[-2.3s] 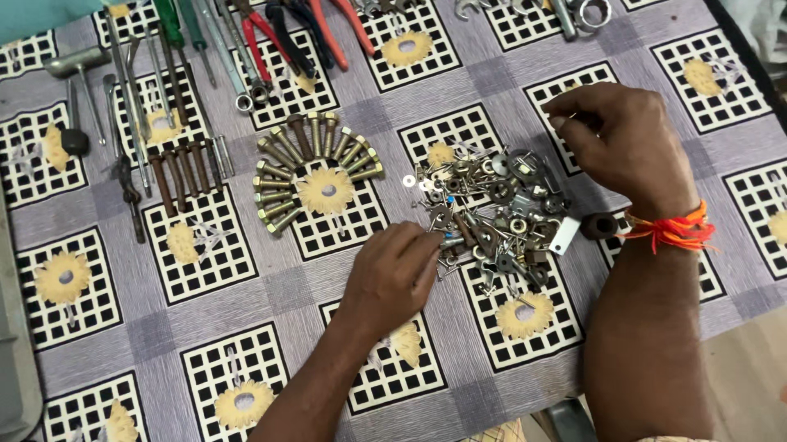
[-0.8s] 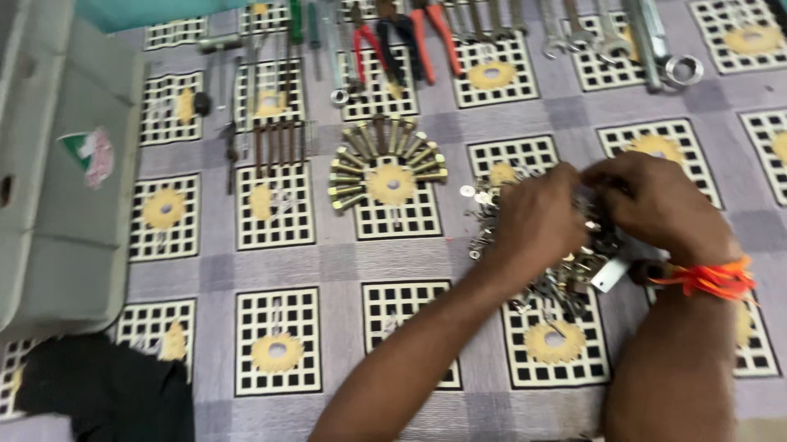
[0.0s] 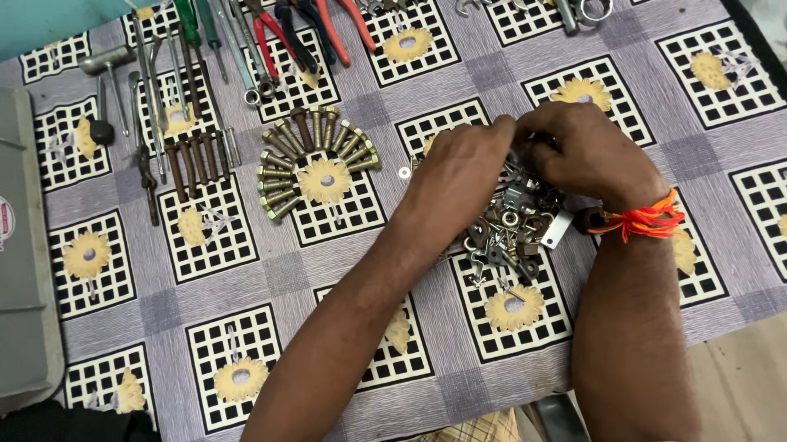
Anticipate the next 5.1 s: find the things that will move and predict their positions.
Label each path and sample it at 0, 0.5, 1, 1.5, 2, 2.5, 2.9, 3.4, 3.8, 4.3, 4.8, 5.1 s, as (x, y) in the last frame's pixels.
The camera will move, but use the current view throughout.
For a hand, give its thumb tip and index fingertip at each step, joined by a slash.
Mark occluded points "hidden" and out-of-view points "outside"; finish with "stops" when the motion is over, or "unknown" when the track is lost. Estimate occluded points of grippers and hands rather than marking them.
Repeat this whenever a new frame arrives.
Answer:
gold hex bolt: hidden (451, 192) (399, 222) (348, 201) (352, 196) (351, 192) (353, 189) stops
left hand: (476, 152)/(496, 131) (443, 174)/(441, 161) (389, 216)/(385, 211) (347, 217)/(343, 192) (347, 219)/(343, 193) (349, 219)/(337, 185) (352, 224)/(333, 181) stops
right hand: (539, 153)/(518, 131) (492, 156)/(475, 144) (409, 232)/(406, 210) (370, 208)/(370, 192) (378, 202)/(384, 186) (375, 202)/(381, 189) (376, 197)/(384, 185) stops

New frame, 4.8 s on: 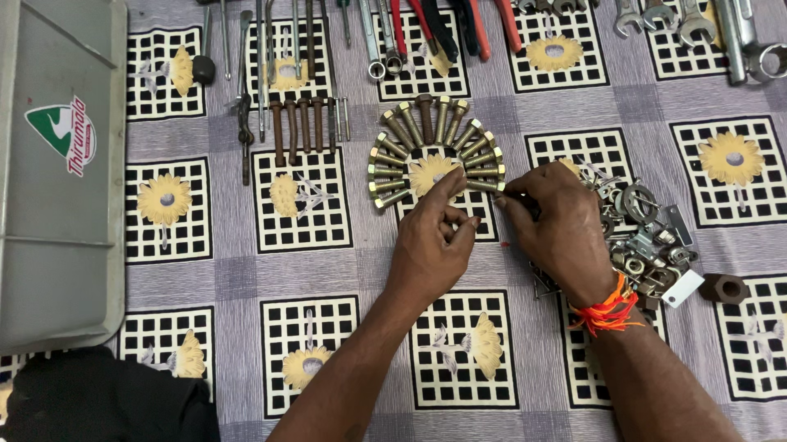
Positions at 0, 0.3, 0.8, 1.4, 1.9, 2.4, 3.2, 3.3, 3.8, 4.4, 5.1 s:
left hand: (473, 225)/(455, 169) (473, 227)/(455, 171) (474, 225)/(456, 170) (473, 226)/(455, 169) (471, 226)/(477, 206) (528, 297)/(550, 281) outside outside outside (487, 311)/(482, 309) (482, 308)/(478, 304)
right hand: (505, 199)/(513, 189) (503, 198)/(514, 189) (507, 197)/(514, 189) (507, 198)/(517, 189) (516, 210)/(516, 201) (540, 234)/(538, 219) (679, 207)/(679, 193) (689, 204)/(689, 190) (632, 219)/(628, 200) (579, 252)/(569, 230) (627, 225)/(629, 210)

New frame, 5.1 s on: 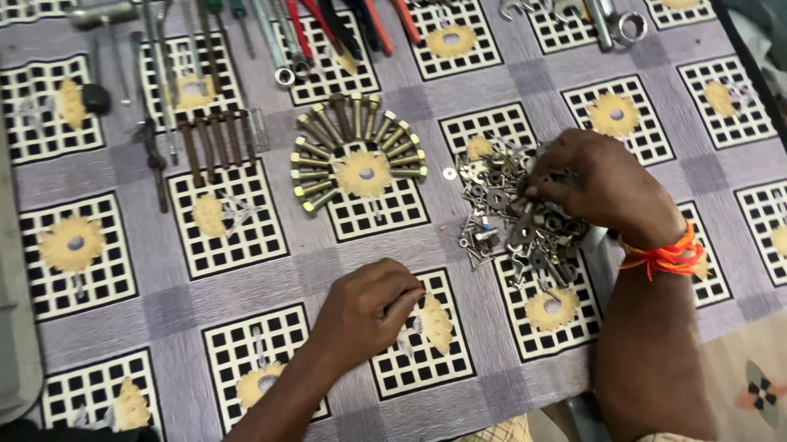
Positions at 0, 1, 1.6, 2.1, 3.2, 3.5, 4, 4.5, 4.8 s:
left hand: (420, 295)/(416, 292) (422, 291)/(422, 287) (418, 296)/(414, 291) (310, 264)/(305, 263) (335, 284)/(318, 248) (338, 284)/(310, 241) stops
right hand: (531, 193)/(530, 179) (573, 180)/(562, 168) (553, 176)/(548, 158) (385, 237)/(370, 232) (342, 222)/(342, 209) (338, 218)/(344, 206) stops

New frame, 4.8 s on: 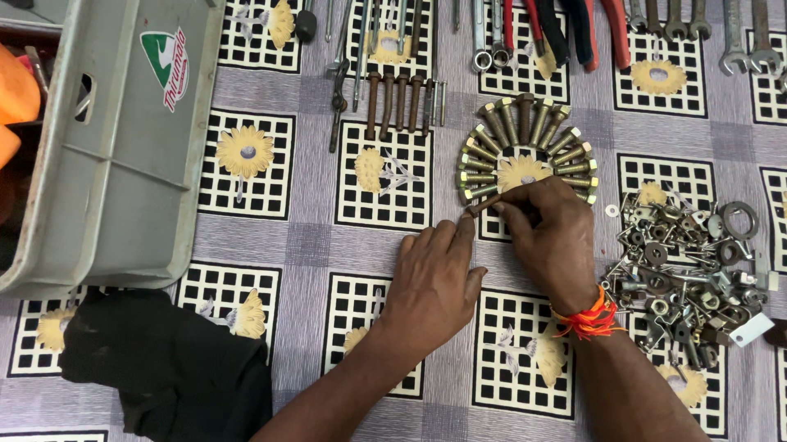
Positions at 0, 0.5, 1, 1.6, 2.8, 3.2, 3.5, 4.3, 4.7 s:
left hand: (478, 271)/(463, 219) (477, 272)/(463, 219) (478, 270)/(463, 218) (475, 269)/(461, 219) (476, 268)/(462, 216) (475, 269)/(461, 218) (476, 269)/(460, 216) (467, 262)/(456, 216) (461, 259)/(452, 210)
right hand: (500, 205)/(508, 199) (502, 203)/(509, 198) (502, 202)/(508, 197) (500, 202)/(509, 197) (502, 201)/(508, 195) (503, 202)/(509, 195) (532, 193)/(537, 187) (554, 205)/(545, 192) (526, 212)/(510, 188)

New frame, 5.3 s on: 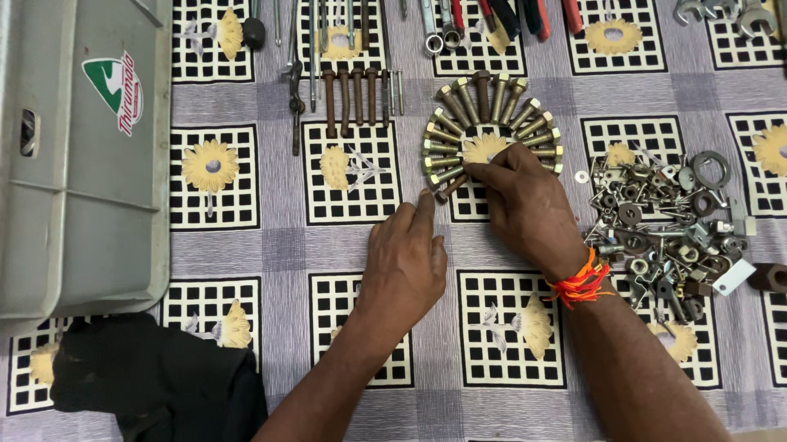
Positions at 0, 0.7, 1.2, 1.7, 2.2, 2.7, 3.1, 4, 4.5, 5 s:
left hand: (436, 241)/(421, 195) (441, 238)/(426, 193) (441, 238)/(426, 192) (442, 239)/(427, 194) (445, 239)/(434, 199) (473, 245)/(475, 234) (501, 267)/(504, 257) (497, 268)/(499, 259) stops
right hand: (491, 186)/(469, 165) (491, 184)/(472, 164) (491, 185)/(472, 163) (493, 183)/(478, 167) (542, 176)/(534, 158) (726, 291)/(724, 281) (699, 312)/(708, 293) (628, 245)/(631, 238) (672, 224)/(674, 212) (700, 240)/(697, 224)

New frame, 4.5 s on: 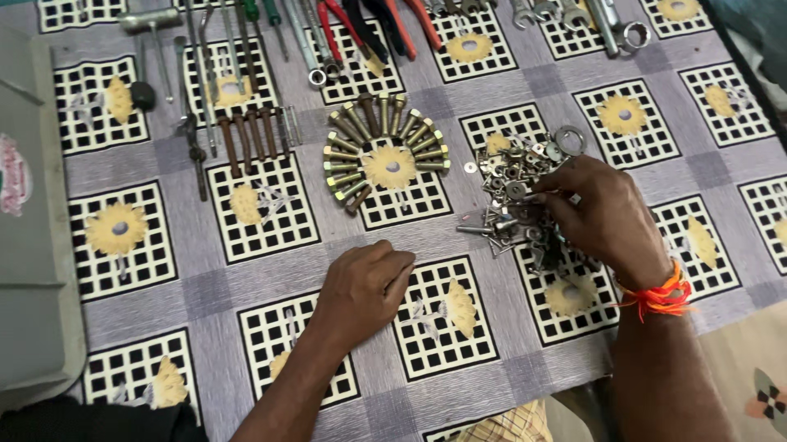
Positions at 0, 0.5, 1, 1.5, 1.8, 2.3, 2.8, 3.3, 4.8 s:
slim silver bolt: (475, 230) (475, 230) (475, 230) (472, 236) (435, 205) (428, 200) (424, 188) stops
left hand: (406, 271)/(409, 261) (408, 269)/(409, 262) (403, 270)/(405, 262) (404, 275)/(406, 265) (416, 252)/(412, 236) (411, 221)/(403, 198) (419, 217)/(402, 178) stops
right hand: (539, 199)/(538, 189) (565, 208)/(560, 196) (532, 225)/(515, 214) (482, 241)/(477, 227) (445, 211)/(448, 202) (451, 208)/(455, 199) (440, 198)/(445, 193) (443, 193)/(447, 190) (443, 191)/(448, 188)

